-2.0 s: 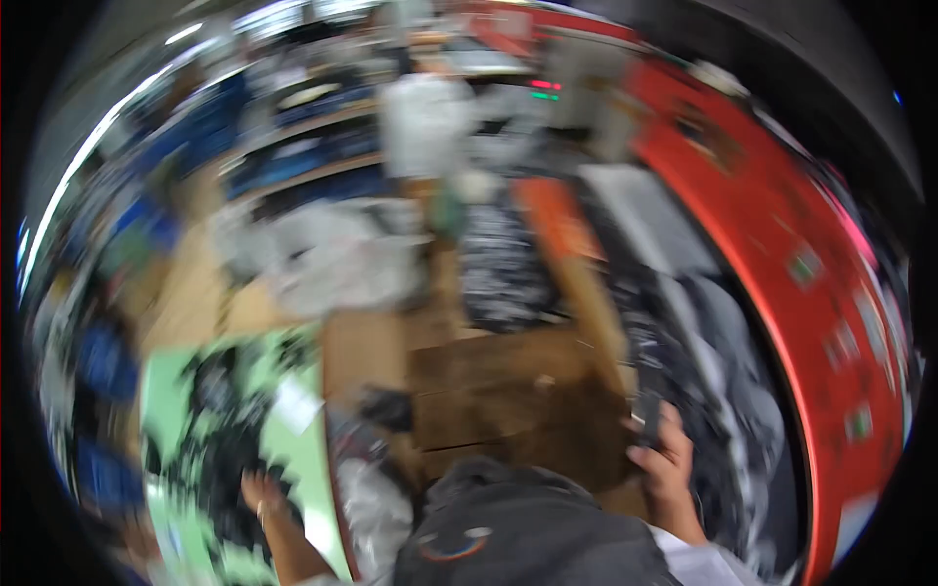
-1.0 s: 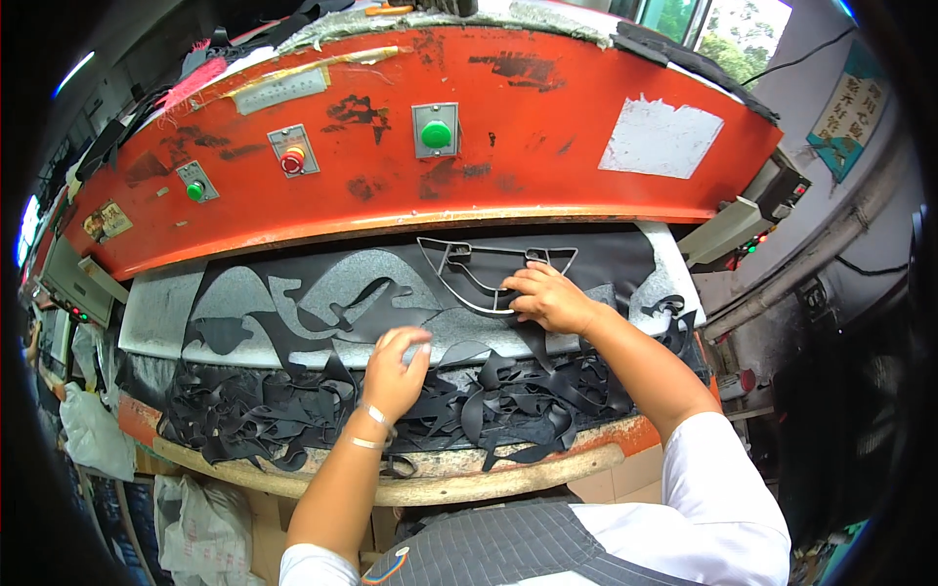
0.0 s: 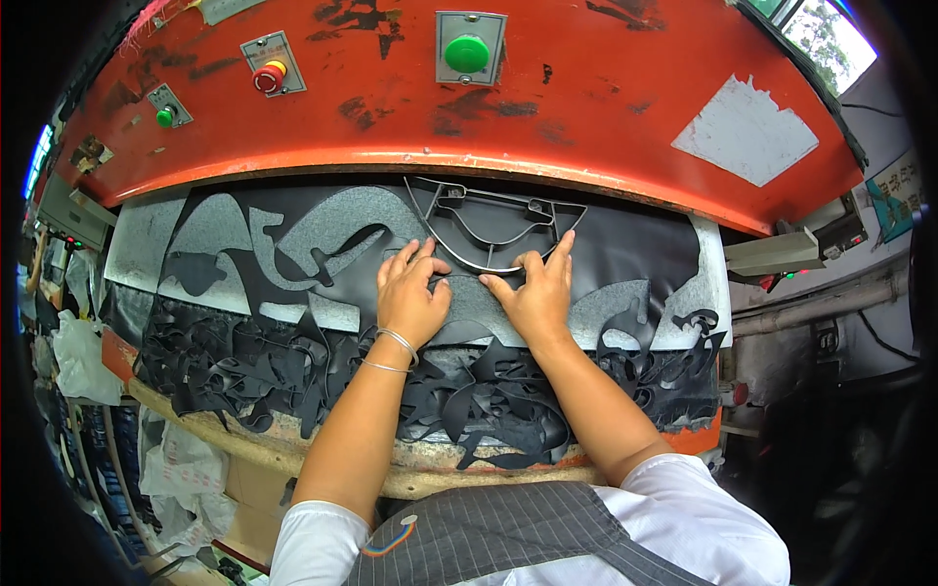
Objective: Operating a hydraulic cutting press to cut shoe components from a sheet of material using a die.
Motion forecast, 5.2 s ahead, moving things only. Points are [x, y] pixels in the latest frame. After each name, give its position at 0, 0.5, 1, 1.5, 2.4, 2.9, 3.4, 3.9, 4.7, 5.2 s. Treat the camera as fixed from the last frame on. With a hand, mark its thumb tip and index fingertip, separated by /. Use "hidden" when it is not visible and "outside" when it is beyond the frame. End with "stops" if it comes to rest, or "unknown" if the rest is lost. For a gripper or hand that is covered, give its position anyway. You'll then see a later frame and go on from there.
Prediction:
large curved metal cutting die: [491, 224] [501, 233] hidden hidden [485, 232] [480, 221] [332, 286] [164, 399] [186, 375] [197, 364]
left hand: [441, 284]/[440, 272] [453, 288]/[449, 271] [114, 220]/[130, 214] [321, 437]/[316, 442] [360, 431]/[352, 440] [407, 433]/[411, 437] [258, 444]/[275, 434] [178, 417]/[200, 396] outside [222, 555]/[222, 549]
right hand: [483, 281]/[521, 264] [490, 282]/[528, 259] [469, 232]/[530, 193] [455, 482]/[466, 448] [488, 298]/[489, 232] [481, 279]/[497, 239] [345, 341]/[347, 278] [196, 470]/[186, 446] [225, 381]/[218, 366] [227, 368]/[211, 372]

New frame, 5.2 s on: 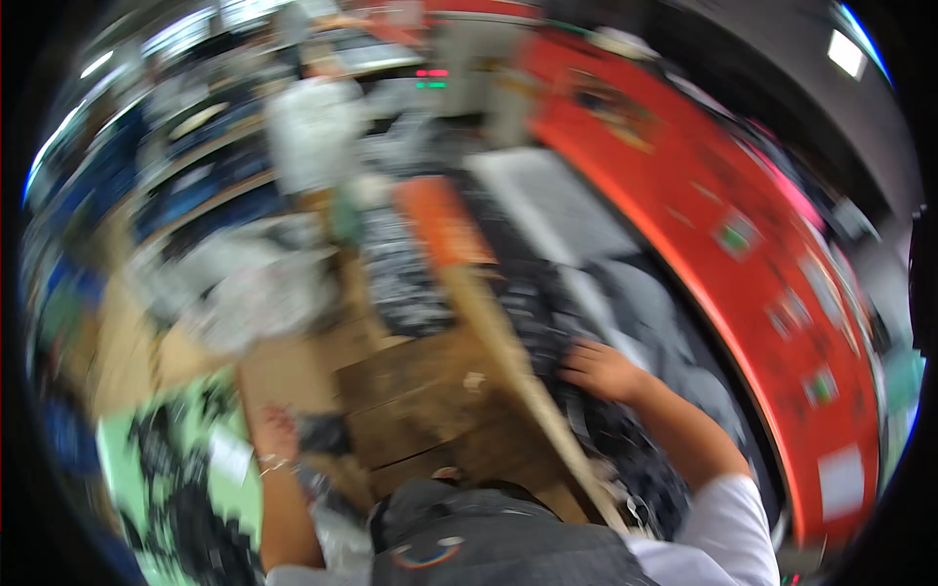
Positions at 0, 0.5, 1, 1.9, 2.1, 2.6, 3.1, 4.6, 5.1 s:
large curved metal cutting die: [554, 352] [720, 469] [749, 491] [767, 475] [766, 478] [769, 481] [764, 479] [768, 504] [753, 490]
left hand: [261, 409]/[269, 407] [596, 332]/[601, 338] [716, 469]/[724, 455] [714, 448]/[719, 441] [713, 446]/[718, 441] [715, 442]/[717, 437] [716, 440]/[718, 434] [672, 518]/[671, 512] [713, 449]/[717, 443]
right hand: [583, 387]/[565, 373] [757, 474]/[759, 479] [754, 516]/[749, 519] [750, 515]/[756, 505] [735, 531]/[753, 514] [738, 530]/[754, 513] [736, 525]/[752, 508] [686, 563]/[696, 554] [728, 538]/[751, 526]

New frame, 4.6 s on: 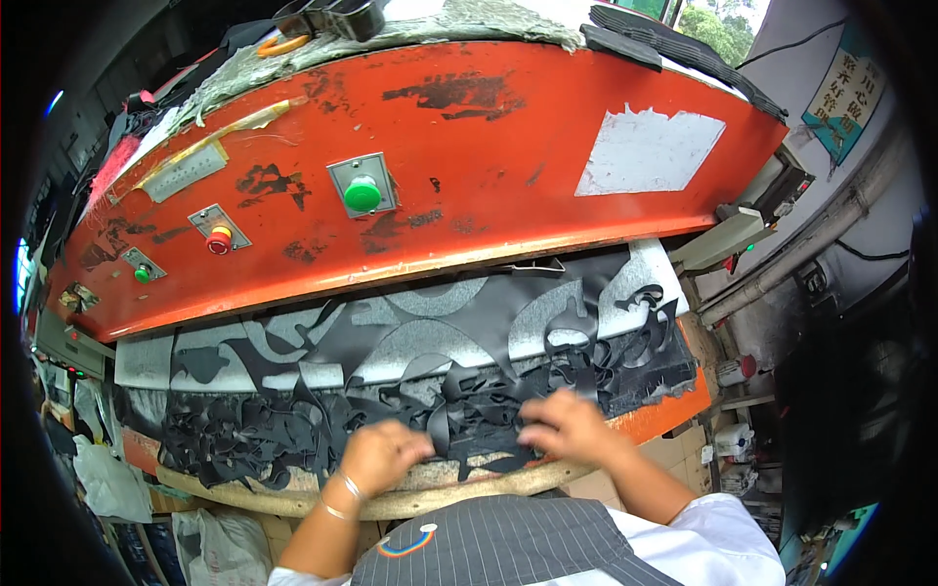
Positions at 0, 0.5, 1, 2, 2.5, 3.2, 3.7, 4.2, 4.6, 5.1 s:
large curved metal cutting die: [531, 268] [496, 281] [500, 281] hidden hidden [487, 292] [479, 408] outside outside outside
left hand: [429, 447]/[425, 440] [408, 318]/[403, 308] [412, 314]/[407, 308] [162, 322]/[138, 321] [495, 465]/[481, 461] [504, 523]/[479, 526] [410, 504]/[432, 489] outside outside outside
right hand: [527, 437]/[530, 409] [563, 322]/[568, 281] [570, 309]/[569, 278] [430, 341]/[449, 318] [521, 477]/[521, 448] [542, 315]/[532, 256] [540, 358]/[515, 337] outside outside outside

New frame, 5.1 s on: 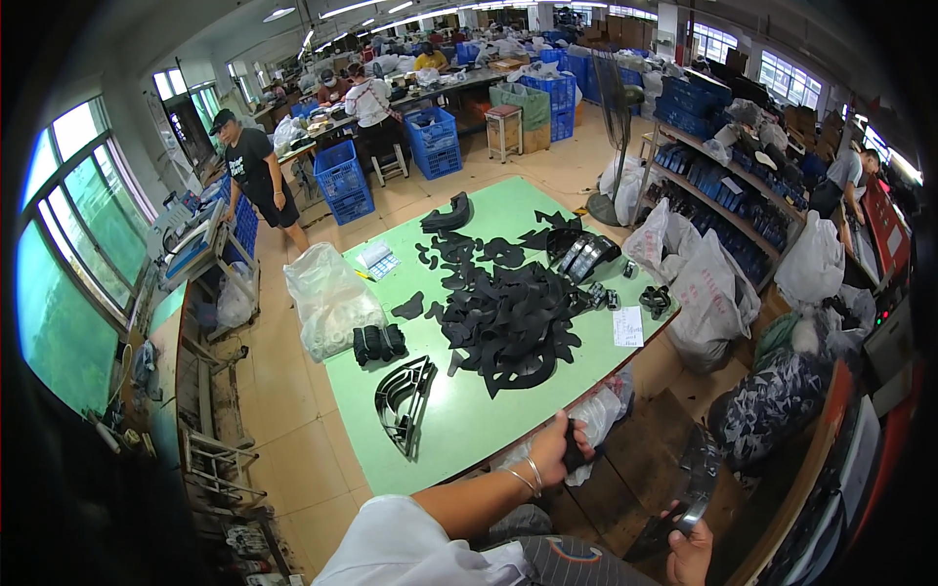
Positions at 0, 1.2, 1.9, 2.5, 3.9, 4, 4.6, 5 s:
large curved metal cutting die: [689, 491] outside hidden hidden hidden hidden hidden hidden
left hand: [560, 411]/[582, 428] [701, 446]/[698, 451] outside outside unknown
right hand: [669, 536]/[675, 515] outside unknown

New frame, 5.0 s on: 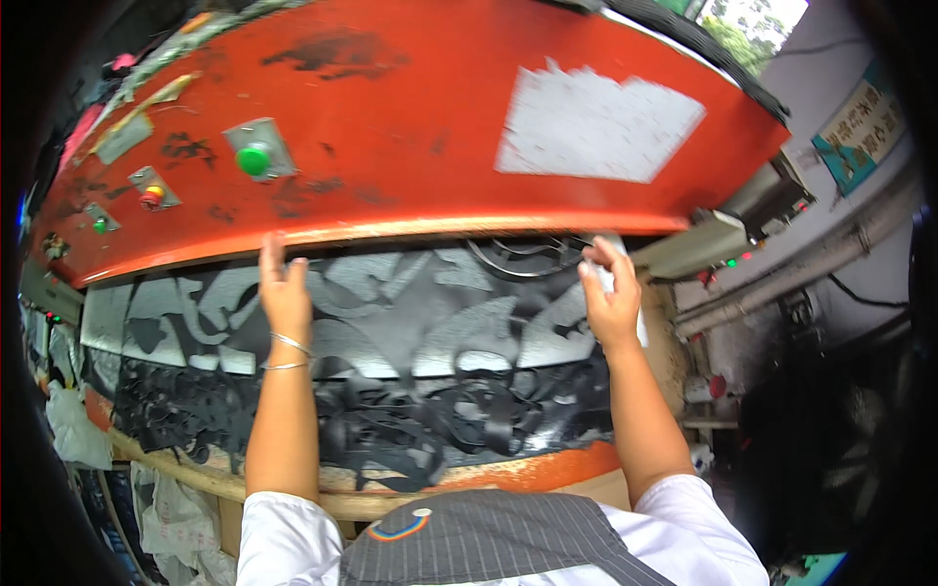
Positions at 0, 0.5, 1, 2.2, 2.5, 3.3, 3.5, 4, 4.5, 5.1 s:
large curved metal cutting die: [525, 255] hidden hidden [506, 228] [456, 303] [366, 441] [396, 399] stops
small metal loop cutting die: [255, 450] [255, 450] [255, 450] [255, 450] [255, 450] [255, 450] [255, 450] [255, 450] [195, 396] [156, 293]
black cut shoe piece: hidden hidden hidden hidden hidden [334, 551] outside hidden hidden hidden
black material sheet with cutouts: [359, 300] [359, 300] [359, 300] [359, 300] [359, 300] [359, 300] [359, 300] [359, 300] [359, 300] [277, 252]
left hand: [300, 261]/[271, 234] [91, 257]/[82, 249] [377, 484]/[379, 472] [372, 463]/[365, 464] [391, 425]/[399, 393] [309, 565]/[323, 567] outside outside [138, 351]/[135, 329] [158, 262]/[160, 246]
right hand: [575, 271]/[589, 241] [240, 191]/[258, 172] [435, 498]/[426, 457] [498, 251]/[508, 241] [477, 370]/[480, 340] [437, 500]/[429, 471] [435, 434]/[428, 408] [291, 438]/[276, 395] [243, 409]/[233, 379] [203, 312]/[209, 286]

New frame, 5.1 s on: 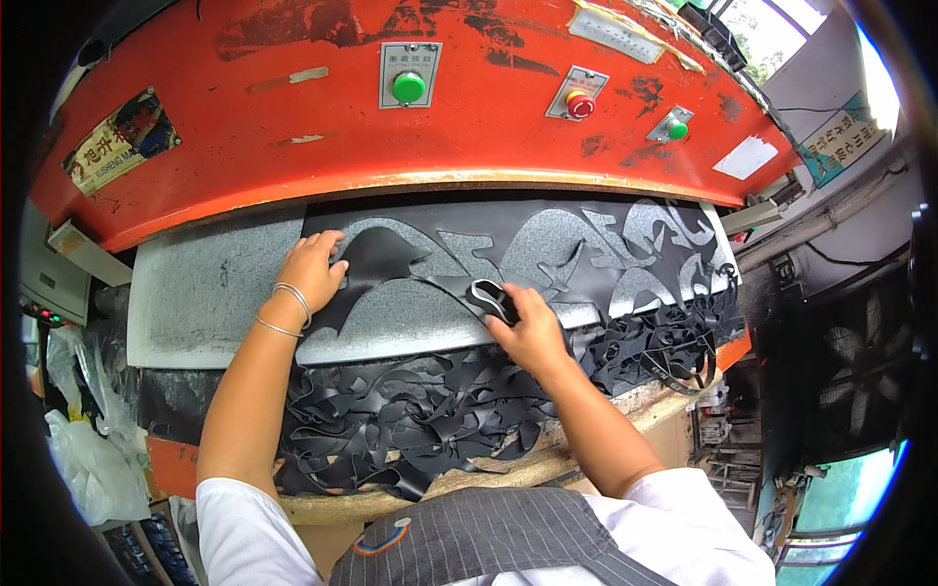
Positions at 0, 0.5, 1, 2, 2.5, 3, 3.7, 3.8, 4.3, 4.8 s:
small metal loop cutting die: [492, 300] [480, 291] [485, 263] [493, 265] [519, 270] [280, 337] [253, 287] [253, 287] hidden hidden
black material sheet with cutouts: [506, 256] [499, 258] [479, 276] [479, 276] [479, 276] [479, 276] [479, 276] [479, 276] hidden hidden
left hand: [347, 273]/[346, 249] [351, 289]/[349, 263] [459, 215]/[452, 219] [446, 480]/[439, 482] [312, 339]/[307, 327] [308, 347]/[269, 313] [320, 308]/[308, 292] [381, 269]/[375, 257] [431, 268]/[413, 287] [373, 429]/[356, 416]
right hand: [495, 323]/[509, 289] [481, 320]/[498, 284] [644, 185]/[667, 174] [491, 283]/[505, 269] [523, 280]/[537, 264] [340, 329]/[321, 290] [558, 216]/[588, 177] [661, 170]/[683, 159] [705, 154]/[716, 162] [327, 453]/[296, 420]

